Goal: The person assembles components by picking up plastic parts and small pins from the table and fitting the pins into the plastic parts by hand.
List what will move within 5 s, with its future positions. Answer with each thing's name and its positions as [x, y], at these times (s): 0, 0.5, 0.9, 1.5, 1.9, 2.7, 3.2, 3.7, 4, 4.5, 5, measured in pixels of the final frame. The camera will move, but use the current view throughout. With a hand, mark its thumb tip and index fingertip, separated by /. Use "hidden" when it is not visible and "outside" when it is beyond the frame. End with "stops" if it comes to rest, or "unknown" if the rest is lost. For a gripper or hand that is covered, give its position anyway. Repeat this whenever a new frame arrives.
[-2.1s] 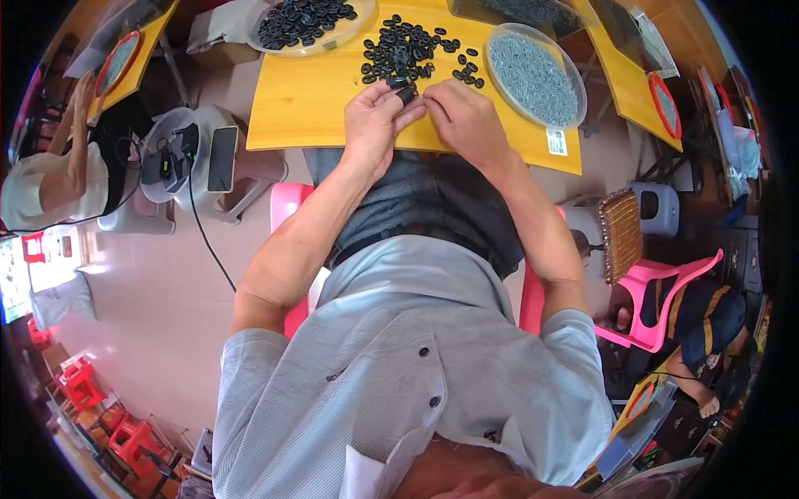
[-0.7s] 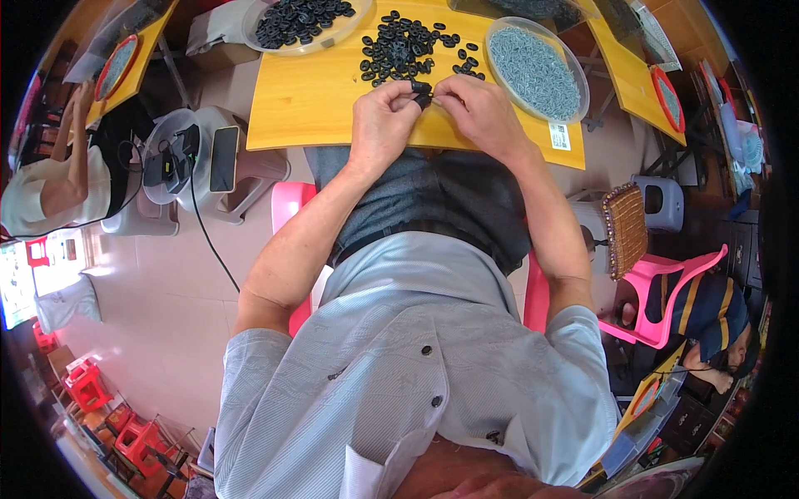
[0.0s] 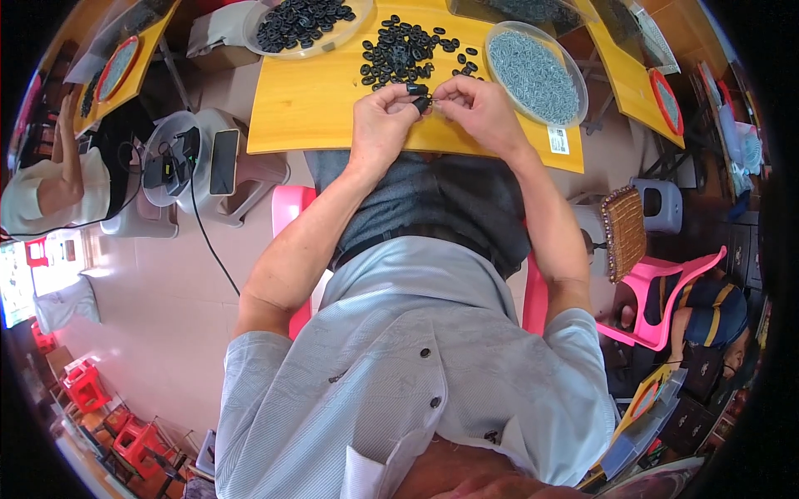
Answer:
black oval plastic part: [423, 104] [384, 80] [412, 96] [414, 98] [416, 98] [417, 99] [418, 98] [417, 98] [428, 100] [444, 121] [444, 124]
black oval plastic part: hidden [429, 68] [442, 88] [436, 89] [434, 90] [429, 93] [426, 91] [426, 90] [432, 93] [446, 118] [446, 121]
left hand: [418, 104]/[423, 94] [385, 83]/[387, 73] [409, 95]/[412, 88] [411, 99]/[414, 92] [411, 102]/[414, 93] [414, 102]/[420, 91] [413, 103]/[416, 93] [413, 102]/[417, 93] [421, 106]/[425, 93] [433, 129]/[437, 110] [434, 130]/[433, 115]
right hand: [442, 104]/[439, 97] [437, 71]/[430, 59] [446, 94]/[441, 82] [442, 98]/[437, 83] unknown

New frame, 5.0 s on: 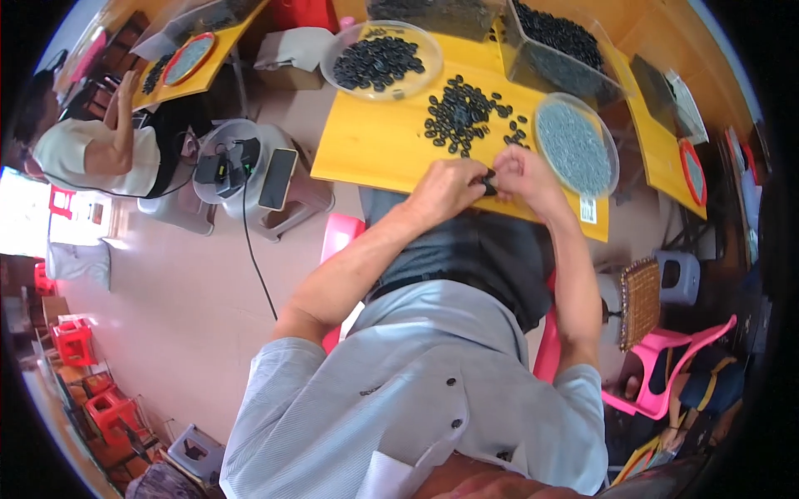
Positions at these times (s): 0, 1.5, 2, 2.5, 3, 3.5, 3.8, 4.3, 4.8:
black oval plastic part: hidden [488, 145] [487, 179] [476, 170] stops
small metal pin: hidden hidden hidden hidden hidden hidden [566, 166] [498, 161] [483, 165]
left hand: [480, 186]/[481, 173] [475, 166]/[473, 155] [479, 177]/[486, 172] [471, 170]/[478, 162] [469, 168]/[475, 161] [469, 171]/[476, 163] [467, 171]/[474, 162] [472, 169]/[477, 158] [474, 167]/[477, 157]
right hand: [493, 180]/[494, 169] [490, 149]/[494, 144] [494, 184]/[499, 175] [576, 165]/[574, 158] [572, 170]/[571, 165] [570, 171]/[570, 166] [573, 166]/[572, 164] [504, 162]/[501, 157] [490, 166]/[488, 162]

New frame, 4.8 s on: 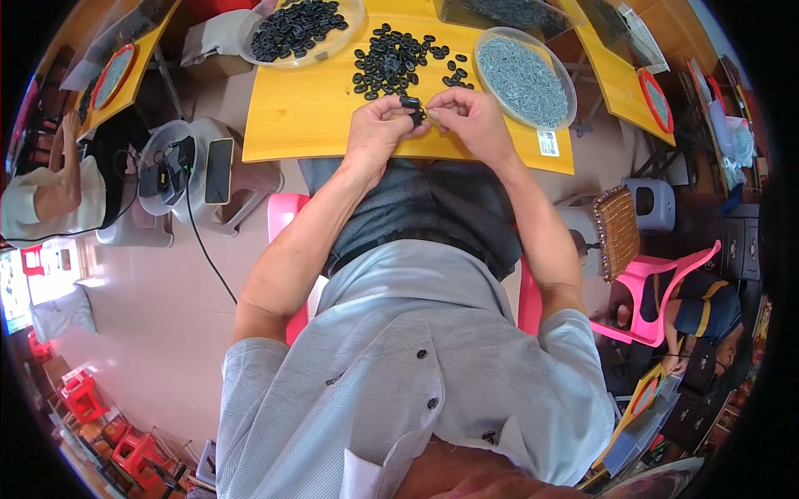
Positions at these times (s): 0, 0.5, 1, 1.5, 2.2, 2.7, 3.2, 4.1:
black oval plastic part: [419, 115] [419, 118] [419, 115] [407, 106] [402, 102] [410, 110] [411, 111] [417, 111]
left hand: [415, 116]/[417, 106] [415, 123]/[421, 110] [414, 117]/[419, 107] [403, 111]/[407, 100] [397, 105]/[400, 95] [405, 115]/[409, 104] [406, 115]/[412, 106] [412, 116]/[415, 104]
right hand: [433, 112]/[430, 109] [432, 115]/[430, 116] [435, 114]/[433, 110] [438, 95]/[434, 90] [430, 97]/[425, 91] [436, 105]/[425, 97] stops

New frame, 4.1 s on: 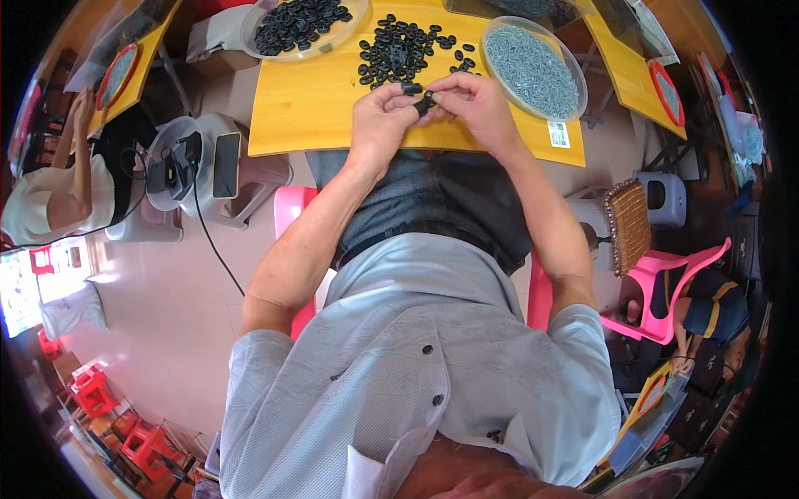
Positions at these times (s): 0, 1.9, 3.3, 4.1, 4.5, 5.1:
black oval plastic part: hidden hidden hidden [426, 60] [426, 73] [437, 84]
left hand: [419, 106]/[422, 94] [429, 120]/[427, 102] [439, 147]/[438, 136] [442, 146]/[442, 136] [438, 136]/[437, 127] [415, 103]/[410, 90]
right hand: [438, 97]/[433, 91] [443, 112]/[446, 105] [505, 442]/[489, 446] [434, 65]/[431, 55] [438, 70]/[441, 69] [448, 84]/[451, 84]

